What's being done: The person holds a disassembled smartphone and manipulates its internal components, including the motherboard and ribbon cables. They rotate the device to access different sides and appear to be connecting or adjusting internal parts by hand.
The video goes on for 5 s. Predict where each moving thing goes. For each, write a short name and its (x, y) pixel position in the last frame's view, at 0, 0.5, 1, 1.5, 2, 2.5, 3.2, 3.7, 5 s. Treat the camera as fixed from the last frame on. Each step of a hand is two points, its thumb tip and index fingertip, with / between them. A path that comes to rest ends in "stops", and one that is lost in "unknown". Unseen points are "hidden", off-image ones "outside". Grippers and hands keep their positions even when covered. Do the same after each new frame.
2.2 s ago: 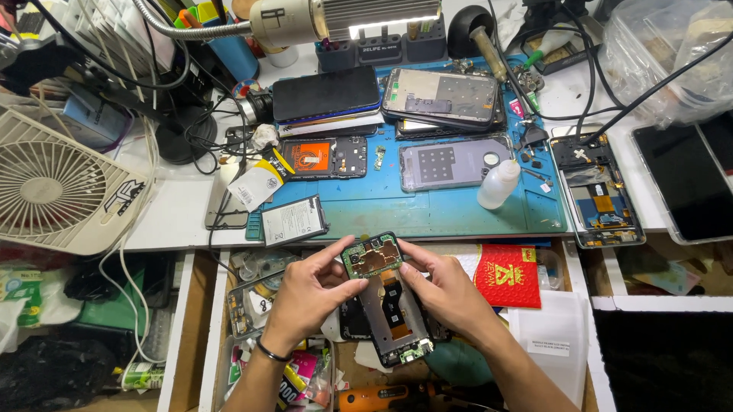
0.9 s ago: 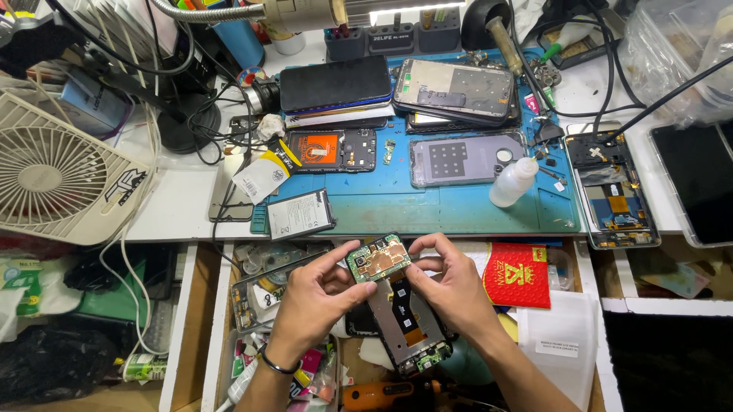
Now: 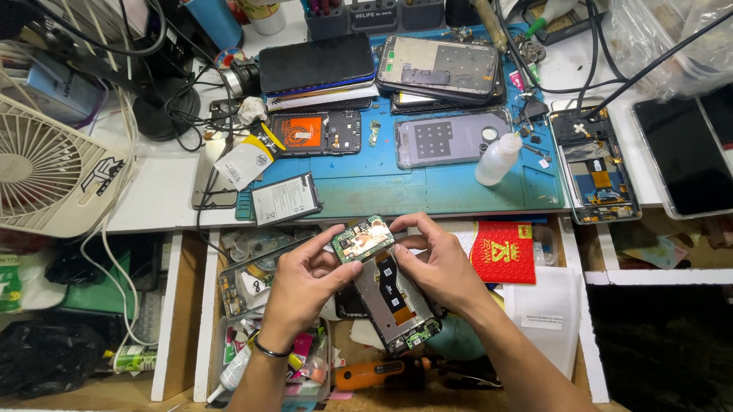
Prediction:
disassembled smartphone with green motherboard: (387, 286) (389, 287) (385, 286) (385, 285) (380, 280) (377, 278) (374, 276) (379, 276) (387, 281)
right hand: (397, 250)/(389, 227) (394, 250)/(394, 237) (388, 252)/(381, 239) (393, 245)/(399, 244) (393, 246)/(400, 243) (386, 248)/(391, 241) (385, 249)/(382, 234) (384, 252)/(381, 221) (386, 248)/(384, 240)

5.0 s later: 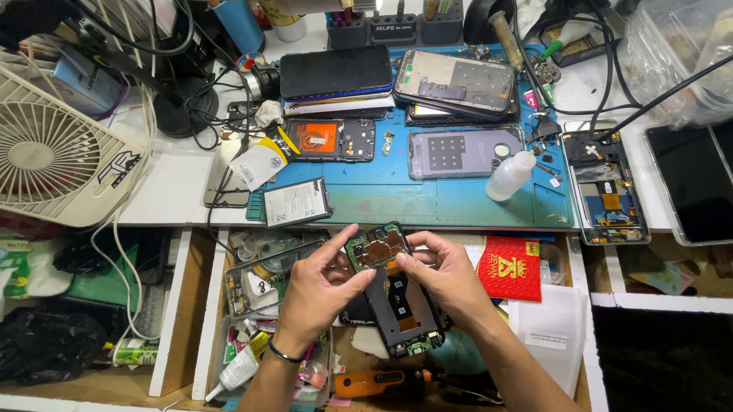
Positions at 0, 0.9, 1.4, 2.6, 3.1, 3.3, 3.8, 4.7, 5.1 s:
disassembled smartphone with green motherboard: (395, 291) (396, 298) (397, 300) (402, 300) (401, 297) (400, 299) (404, 302) (411, 313) (417, 316)
left hand: (372, 273)/(356, 224) (344, 263)/(352, 253) (345, 262)/(355, 247) (351, 253)/(357, 237) (361, 274)/(366, 251) (361, 275)/(366, 253) (369, 276)/(370, 261) (371, 279)/(381, 255) (373, 281)/(383, 254)

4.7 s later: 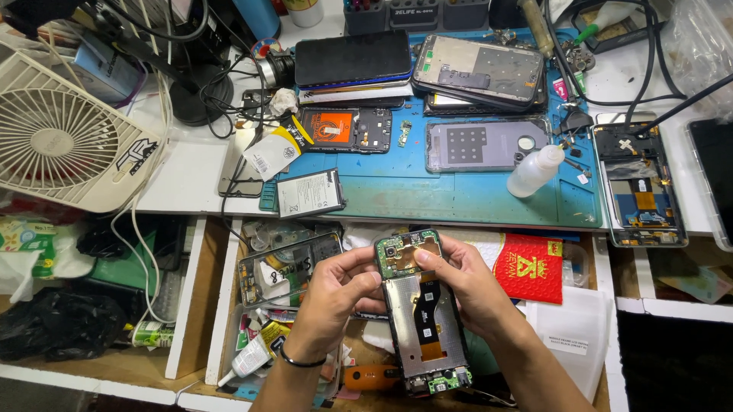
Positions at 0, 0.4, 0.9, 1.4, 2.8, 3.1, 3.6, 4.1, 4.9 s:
left hand: (382, 274)/(393, 250) (383, 277)/(395, 249) (387, 276)/(389, 252) (384, 277)/(387, 255) (373, 262)/(382, 252) (371, 266)/(377, 254) (370, 271)/(375, 268) (372, 268)/(378, 267) (389, 272)/(381, 280)
right hand: (416, 255)/(407, 252) (419, 253)/(409, 254) (416, 257)/(404, 252) (412, 258)/(398, 251) (408, 265)/(393, 259) stops

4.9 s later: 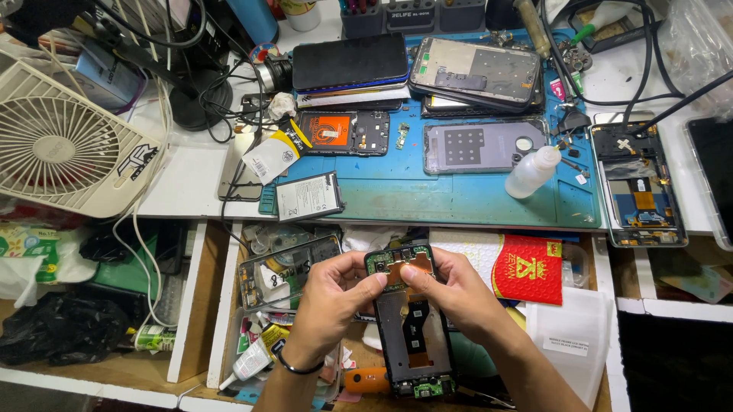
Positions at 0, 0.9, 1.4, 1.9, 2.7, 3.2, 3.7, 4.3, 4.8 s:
disassembled smartphone with green motherboard: (409, 320) (406, 310) (405, 305) (407, 308) (414, 317) (415, 320) (416, 320) (416, 309) (418, 313)
left hand: (386, 275)/(379, 283) (374, 263)/(373, 262) (377, 262)/(379, 233) (407, 263)/(408, 246) (424, 255)/(415, 255) (413, 263)/(402, 269) (422, 254)/(404, 264) (421, 261)/(426, 258) (432, 248)/(442, 234)
right hand: (402, 271)/(388, 265) (442, 239)/(374, 260) (436, 239)/(366, 291) (435, 236)/(367, 292) (442, 233)/(360, 280) (436, 233)/(356, 294) (437, 233)/(374, 293) (424, 246)/(372, 281) (424, 278)/(367, 292)

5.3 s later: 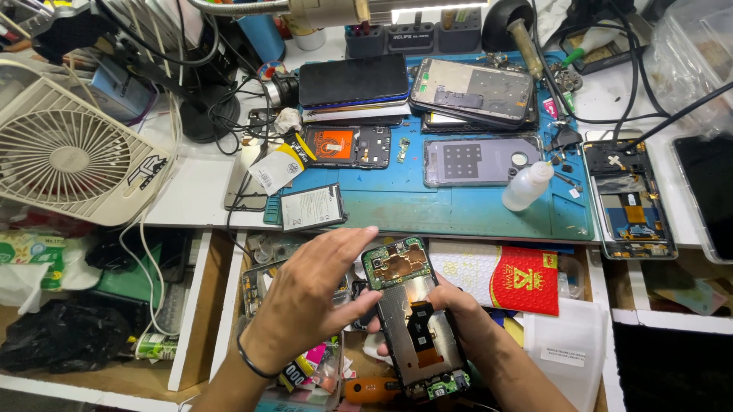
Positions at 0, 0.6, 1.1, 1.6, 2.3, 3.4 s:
left hand: (381, 295)/(374, 229) (400, 280)/(427, 218) (407, 285)/(424, 215) (403, 277)/(436, 222) (411, 263)/(435, 243) (402, 278)/(408, 277)
right hand: (421, 305)/(375, 285) (407, 309)/(371, 306) (409, 306)/(377, 300) (409, 303)/(377, 285) (402, 308)/(379, 278) (417, 294)/(394, 264)

